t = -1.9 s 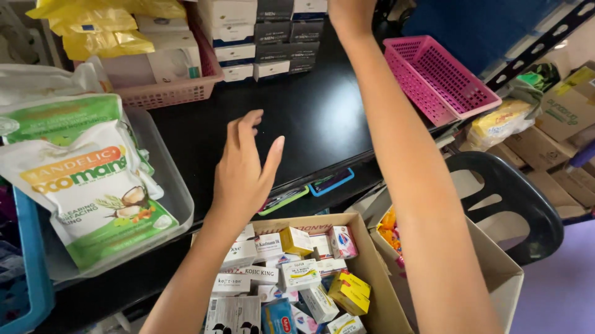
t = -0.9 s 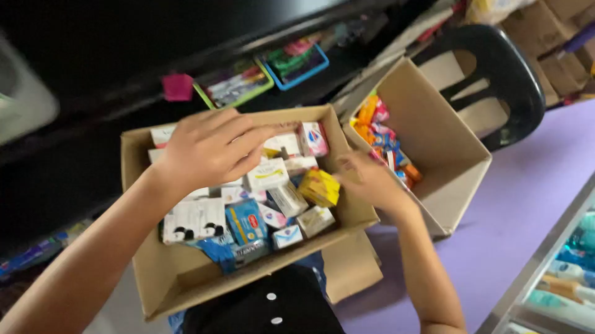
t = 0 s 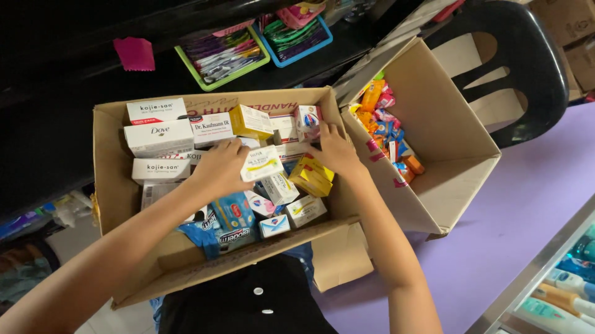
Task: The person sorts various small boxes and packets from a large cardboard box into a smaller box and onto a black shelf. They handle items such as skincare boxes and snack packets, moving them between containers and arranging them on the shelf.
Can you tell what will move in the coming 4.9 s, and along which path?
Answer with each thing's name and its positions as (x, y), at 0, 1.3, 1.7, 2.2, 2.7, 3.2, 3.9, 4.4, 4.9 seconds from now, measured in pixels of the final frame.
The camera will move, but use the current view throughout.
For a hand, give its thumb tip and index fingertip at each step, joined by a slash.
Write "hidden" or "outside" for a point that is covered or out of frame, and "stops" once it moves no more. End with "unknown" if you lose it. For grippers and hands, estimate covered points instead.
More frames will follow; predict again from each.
white Dove soap box: (159, 136) (162, 144) (164, 174) (169, 189) (320, 123) (344, 174) (348, 172) (350, 172) (354, 169)
yellow and white SkinWhite box: (251, 122) (251, 122) (251, 122) (251, 122) (251, 122) (254, 126) (219, 165) (216, 169) (244, 158)
white sulfur soap box with yellow swoosh: (261, 163) (158, 252) stops
left hand: (249, 189)/(243, 154) (152, 154)/(146, 121) (141, 190)/(156, 175) (161, 217)/(161, 185) (244, 144)/(241, 114) (238, 127)/(248, 107) (207, 161)/(199, 165) (207, 190)/(207, 153) (202, 151)/(210, 126)
right hand: (304, 150)/(321, 121) (299, 137)/(314, 109) (299, 139)/(311, 108) (268, 153)/(278, 114) (332, 135)/(346, 114) (355, 179)/(368, 168) (360, 178)/(369, 171) (363, 179)/(372, 171) (370, 175)/(381, 165)

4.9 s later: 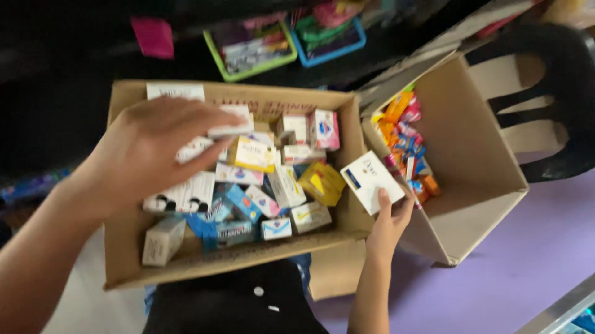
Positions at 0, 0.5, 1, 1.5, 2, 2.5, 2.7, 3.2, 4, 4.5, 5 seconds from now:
white Dove soap box: (372, 183) (456, 88) outside outside outside outside outside hidden hidden hidden hidden
small yellow soap box: (326, 179) (326, 179) (326, 179) (326, 179) (326, 179) (326, 179) (326, 179) (326, 179) (330, 191) stops
small yellow soap box: (318, 188) (318, 188) (318, 188) (318, 188) (318, 188) (318, 188) (318, 188) (318, 188) (329, 208) (323, 208) (323, 208)
left hand: (224, 146)/(235, 122) (204, 99)/(213, 68) (196, 17)/outside (191, 22)/outside (149, 124)/(146, 89) (150, 102)/(150, 74) (168, 64)/(169, 41) (166, 11)/outside outside (155, 19)/outside (160, 23)/outside
right hand: (387, 191)/(400, 182) (470, 118)/(490, 91) outside outside outside outside outside (377, 112)/(381, 98) (326, 212)/(330, 183) (327, 167)/(343, 142) (327, 180)/(327, 151)

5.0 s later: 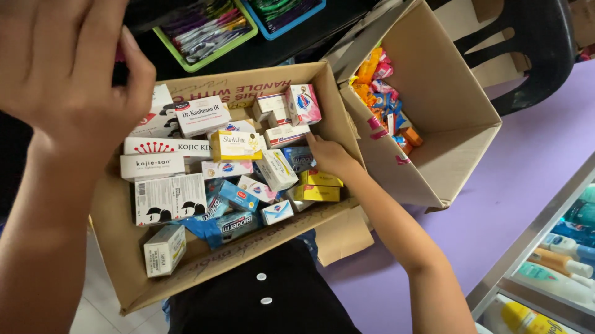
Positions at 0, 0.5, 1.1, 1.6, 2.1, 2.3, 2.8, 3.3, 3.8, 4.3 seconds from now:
yellow and white SkinWhite box: (236, 145) (235, 149) (162, 196) (199, 242) stops
pink Safeguard soap box: (303, 104) (303, 104) (297, 105) (292, 117) (322, 131) (299, 140) (300, 127) (299, 121) stops
left hand: (96, 58)/(122, 21) (224, 169)/(222, 134) (157, 219)/(132, 176) (165, 210)/(154, 184) (169, 168)/(162, 135) (200, 178)/(200, 151) (195, 200)/(201, 179) (185, 196)/(183, 183) (204, 211)/(203, 197) (152, 234)/(156, 214)
right hand: (315, 166)/(309, 137) (310, 172)/(307, 146) (296, 121)/(318, 103) (302, 126)/(316, 103) (331, 138)/(335, 115) (309, 149)/(315, 116) (308, 156)/(304, 135) (312, 171)/(300, 144) (308, 169)/(296, 144) (282, 160)/(283, 141)

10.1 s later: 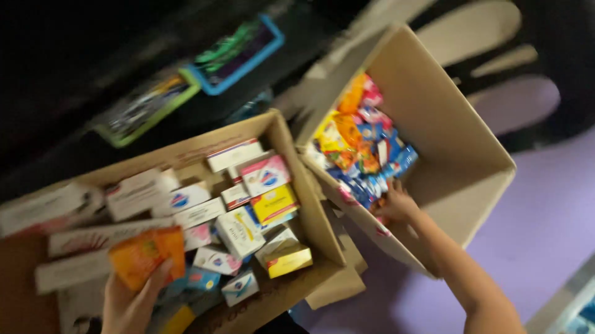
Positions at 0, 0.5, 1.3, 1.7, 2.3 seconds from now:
bunch of orange soap packets: (147, 257) (132, 263) (156, 239) (180, 201) (197, 186)
bunch of dark orange soap packets: (381, 210) (396, 210) (438, 209) (206, 227) (205, 227)
left hand: (162, 263)/(153, 246) (152, 272)/(137, 251) (167, 265)/(141, 224) (187, 216)/(169, 191) (189, 245)/(194, 212)
right hand: (374, 214)/(384, 175) (377, 189)/(381, 176) (439, 218)/(443, 186) (196, 263)/(191, 212) (419, 168)/(423, 161)

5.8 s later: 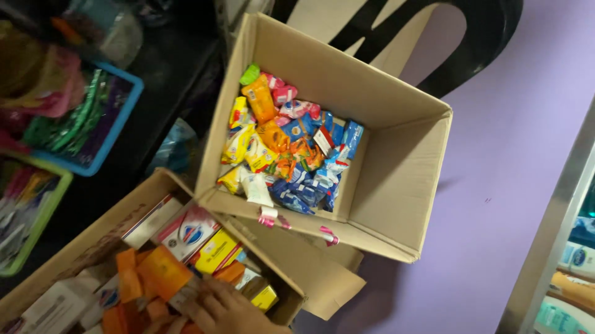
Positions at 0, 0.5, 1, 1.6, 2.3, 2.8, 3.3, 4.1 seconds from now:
orange soap packet: (165, 271) (165, 271) (165, 271) (165, 271) (165, 271) (160, 277) (195, 266) hidden
orange soap packet: (115, 320) (115, 320) (115, 320) (115, 320) (137, 309) outside outside outside
orange soap packet: (230, 273) (230, 273) (230, 273) (214, 302) (228, 308) (223, 314) (223, 314) (206, 297)
right hand: (206, 317)/(190, 298) outside/(176, 333) outside (231, 314)/(228, 285) (233, 323)/(219, 287) (202, 283)/(166, 251) (223, 276)/(189, 240) (214, 305)/(188, 261)

